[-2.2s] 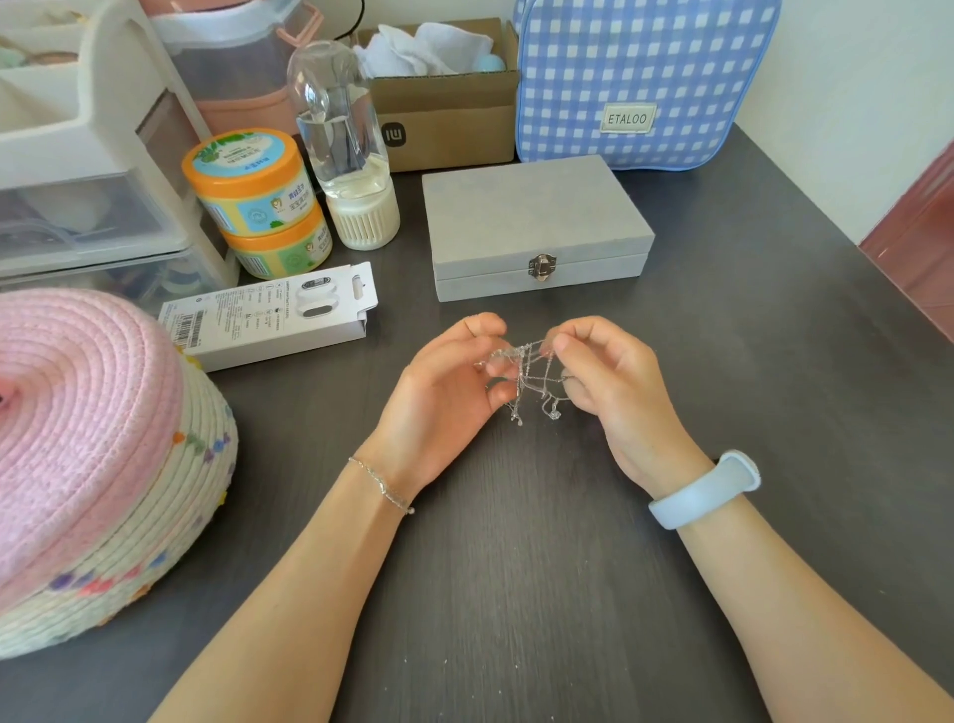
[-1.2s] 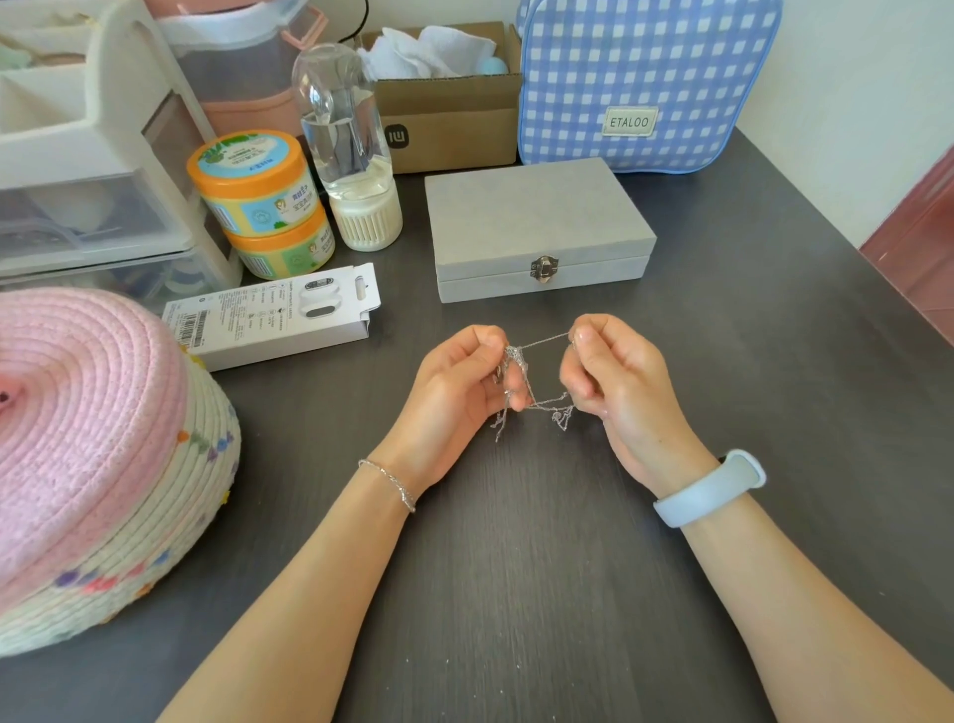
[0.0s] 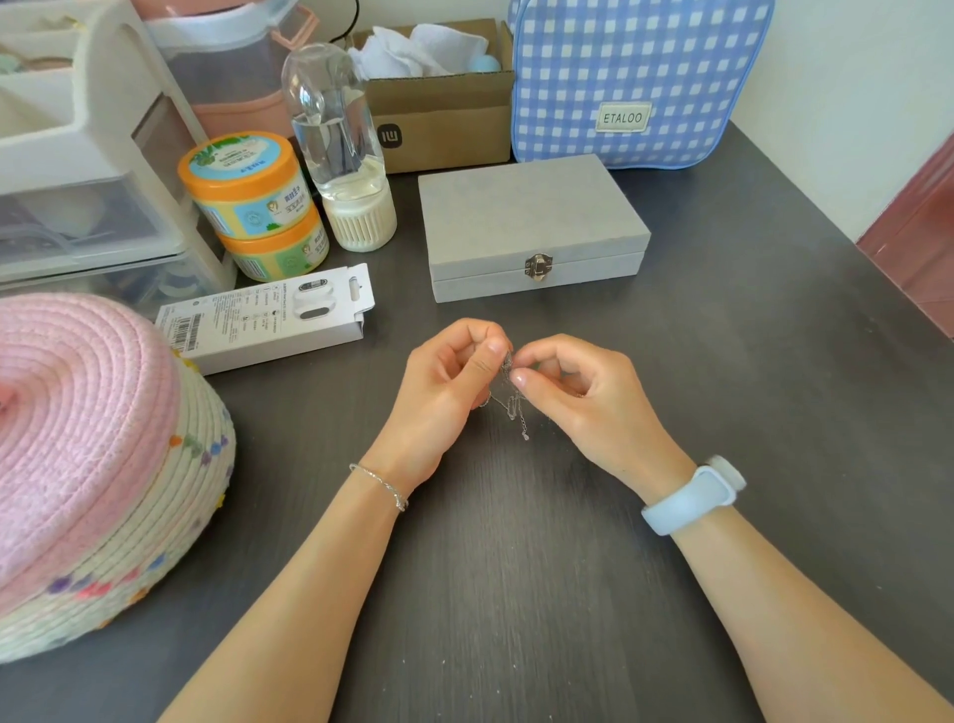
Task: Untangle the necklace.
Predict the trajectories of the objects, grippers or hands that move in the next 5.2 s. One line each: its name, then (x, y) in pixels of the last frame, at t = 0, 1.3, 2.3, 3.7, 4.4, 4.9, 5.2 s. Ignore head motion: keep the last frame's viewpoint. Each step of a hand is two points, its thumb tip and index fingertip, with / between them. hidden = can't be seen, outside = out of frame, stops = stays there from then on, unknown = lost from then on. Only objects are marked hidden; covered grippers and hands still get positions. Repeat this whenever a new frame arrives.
tangled silver necklace: (510, 385) (530, 385) (513, 361) (506, 341) (500, 334) (495, 388) (497, 377)
left hand: (501, 339)/(505, 358) (522, 358)/(521, 365) (462, 341)/(463, 343) (403, 315)/(414, 311) (361, 278)/(352, 325) (423, 324)/(412, 348) (422, 339)/(409, 347)
right hand: (511, 373)/(508, 377) (528, 359)/(531, 370) (567, 339)/(566, 345) (617, 314)/(607, 320) (611, 303)/(636, 339) (586, 322)/(591, 342) (614, 325)/(607, 317)

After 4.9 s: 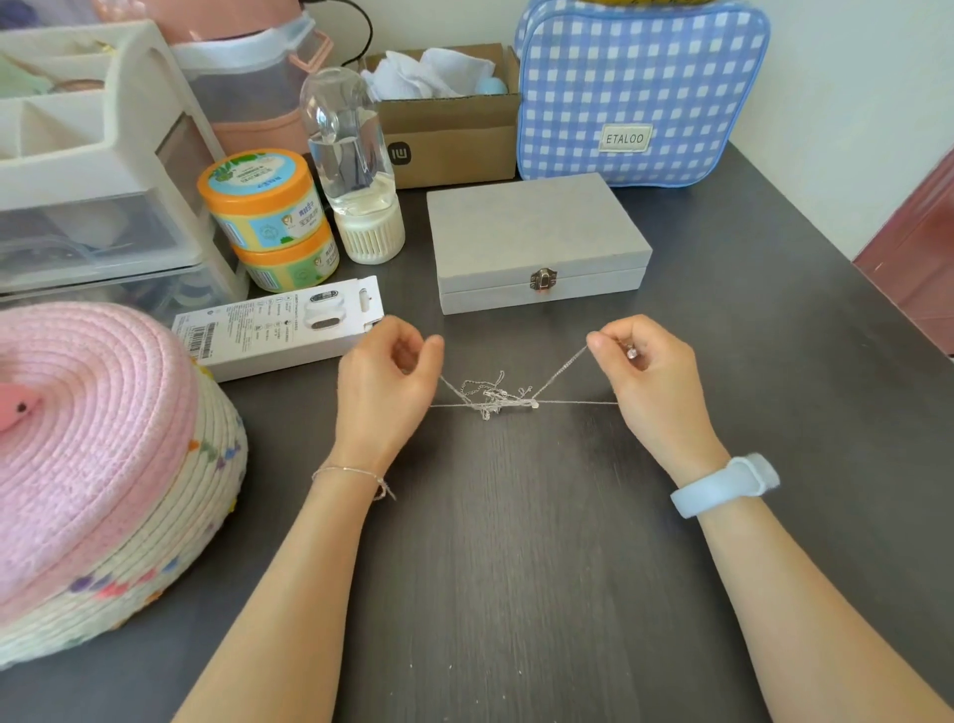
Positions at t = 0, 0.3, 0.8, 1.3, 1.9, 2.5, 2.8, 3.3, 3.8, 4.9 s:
tangled silver necklace: (501, 398) (503, 388) (517, 378) (523, 384) (515, 369) (531, 376) (528, 377) (533, 377) (527, 379) (522, 381)
left hand: (432, 335)/(421, 359) (430, 350)/(417, 357) (514, 377)/(507, 363) (505, 370)/(510, 374) (498, 347)/(506, 347) (524, 363)/(528, 364) (521, 369)/(522, 372) (528, 367)/(533, 375) (513, 366)/(520, 374) (508, 364)/(518, 368)
right hand: (590, 335)/(595, 354) (617, 338)/(610, 330) (578, 358)/(565, 349) (544, 369)/(541, 381) (537, 363)/(533, 365) (534, 367)/(533, 377) (532, 369)/(538, 378) (542, 360)/(537, 365) (539, 363)/(533, 368) (535, 374)/(534, 382)

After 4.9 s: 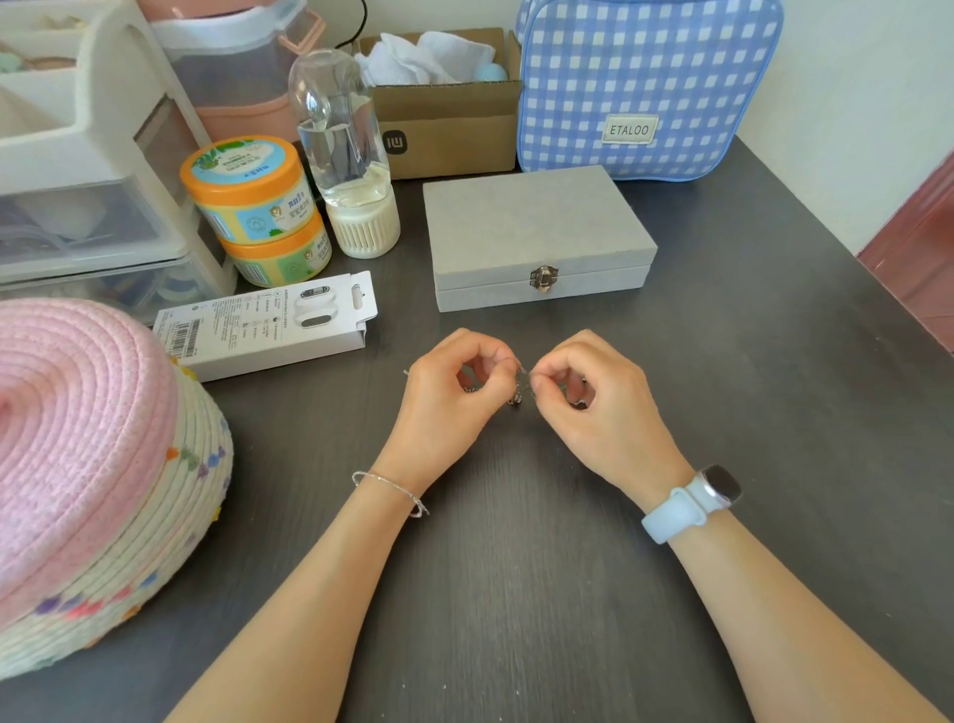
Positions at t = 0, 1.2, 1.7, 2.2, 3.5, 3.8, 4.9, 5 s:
left hand: (508, 366)/(519, 371) (491, 358)/(482, 354) (506, 370)/(520, 368) (523, 363)/(526, 372) (524, 359)/(526, 368) (528, 361)/(529, 371) (533, 367)/(535, 378) (529, 369)/(528, 381)
right hand: (536, 377)/(534, 385) (545, 366)/(550, 370) (566, 355)/(574, 352) (542, 371)/(549, 368) (534, 369)/(536, 380) (539, 375)/(537, 385) stops

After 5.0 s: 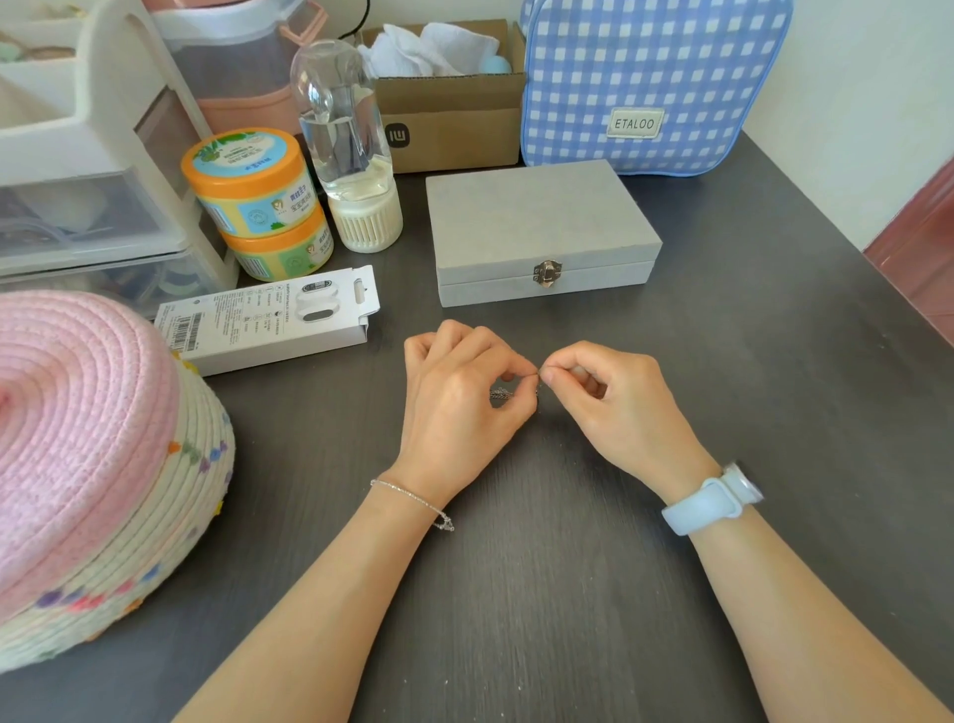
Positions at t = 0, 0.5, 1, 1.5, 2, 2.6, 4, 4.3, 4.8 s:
left hand: (532, 364)/(531, 377) (515, 365)/(513, 375) (521, 366)/(527, 378) (506, 347)/(511, 353) (510, 354)/(521, 359) (532, 359)/(533, 364) (523, 366)/(533, 374) (512, 365)/(521, 378) (503, 354)/(514, 357)
right hand: (545, 371)/(541, 384) (543, 370)/(540, 378) (546, 378)/(551, 380) (554, 355)/(566, 362) (540, 363)/(539, 370) (542, 358)/(546, 375) (548, 363)/(545, 372) (550, 363)/(544, 372) (550, 358)/(556, 364)

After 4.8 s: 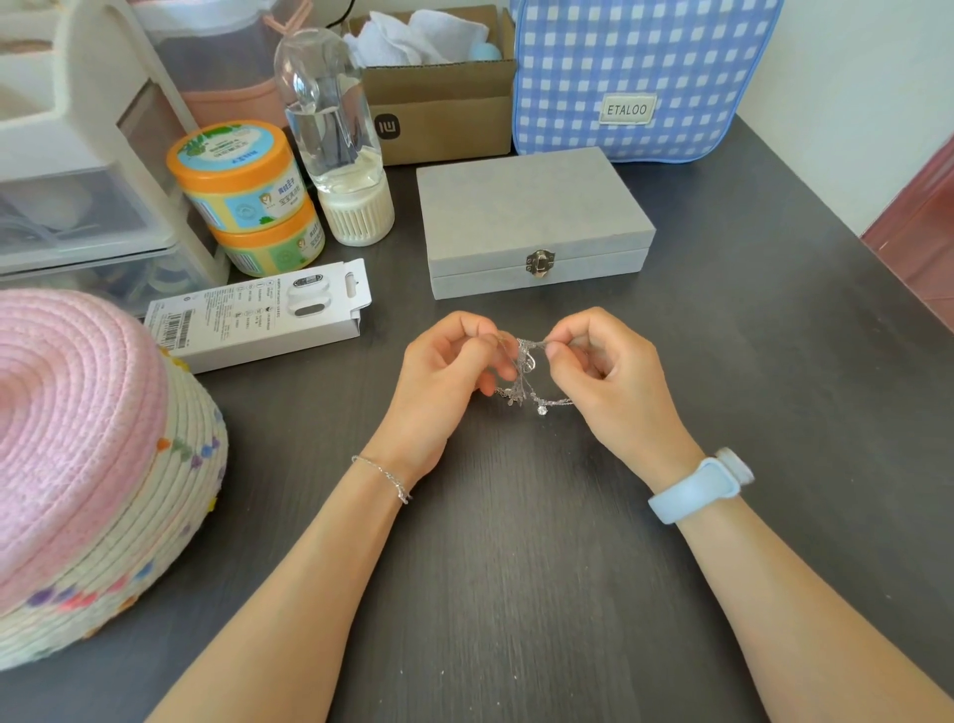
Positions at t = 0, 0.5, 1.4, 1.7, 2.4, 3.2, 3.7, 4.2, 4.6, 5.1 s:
tangled silver necklace: (523, 377) (538, 384) (528, 382) (521, 379) (523, 376) (518, 374) (535, 384) (532, 374) (531, 371) (507, 366)
left hand: (495, 345)/(506, 347) (533, 369)/(525, 348) (512, 346)/(524, 364) (512, 342)/(523, 357) (486, 326)/(498, 337) (473, 313)/(483, 328) (507, 340)/(503, 335) (521, 350)/(526, 359) (517, 349)/(516, 358) (470, 316)/(468, 324)
right hand: (543, 348)/(549, 354) (534, 348)/(539, 350) (550, 354)/(545, 352) (525, 355)/(519, 356) (527, 349)/(533, 365) (523, 355)/(529, 363) (537, 341)/(540, 352) (538, 341)/(544, 355) (565, 324)/(564, 336) (530, 357)/(518, 353)

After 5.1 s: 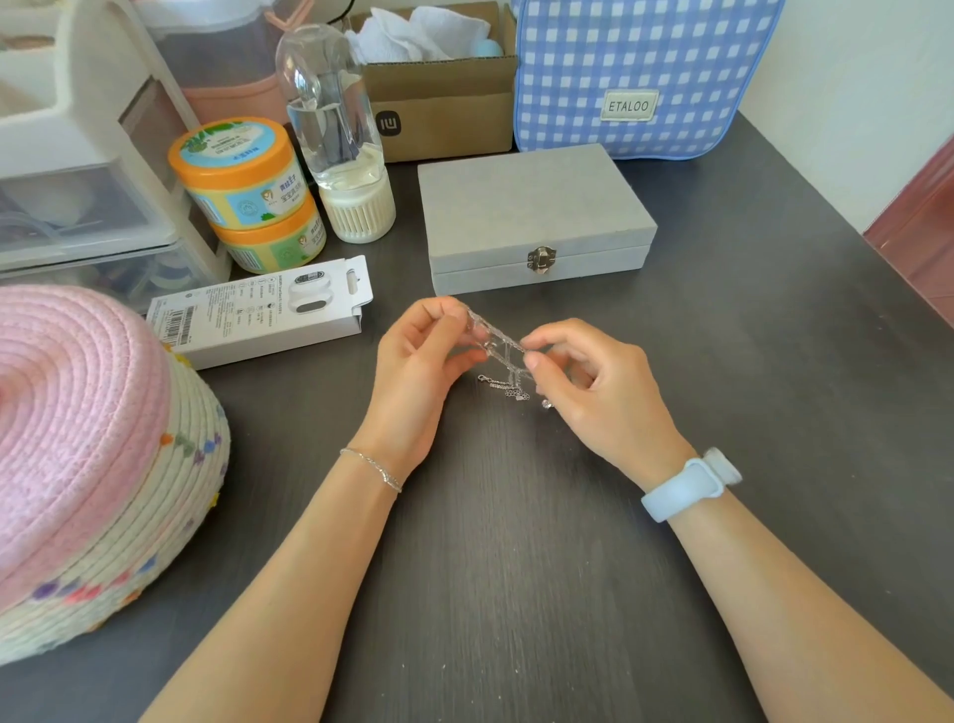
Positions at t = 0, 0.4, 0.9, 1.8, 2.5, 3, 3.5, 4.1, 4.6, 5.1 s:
tangled silver necklace: (508, 362) (486, 354) (535, 318) (530, 353) (551, 381) (550, 390) (515, 394) (513, 363) (528, 387) (531, 388)
left hand: (471, 312)/(470, 320) (428, 293)/(418, 310) (419, 299)/(413, 294) (352, 298)/(355, 288) (403, 320)/(396, 332) (551, 358)/(553, 371) (521, 354)/(517, 373) (459, 324)/(485, 314) (500, 369)/(494, 383) (516, 380)/(512, 386)
right hand: (531, 353)/(519, 349) (559, 339)/(555, 346) (629, 284)/(622, 304) (647, 282)/(641, 305) (608, 306)/(607, 321) (584, 310)/(579, 303) (612, 316)/(592, 290) (564, 357)/(550, 366) (615, 333)/(608, 330) (540, 380)/(543, 387)

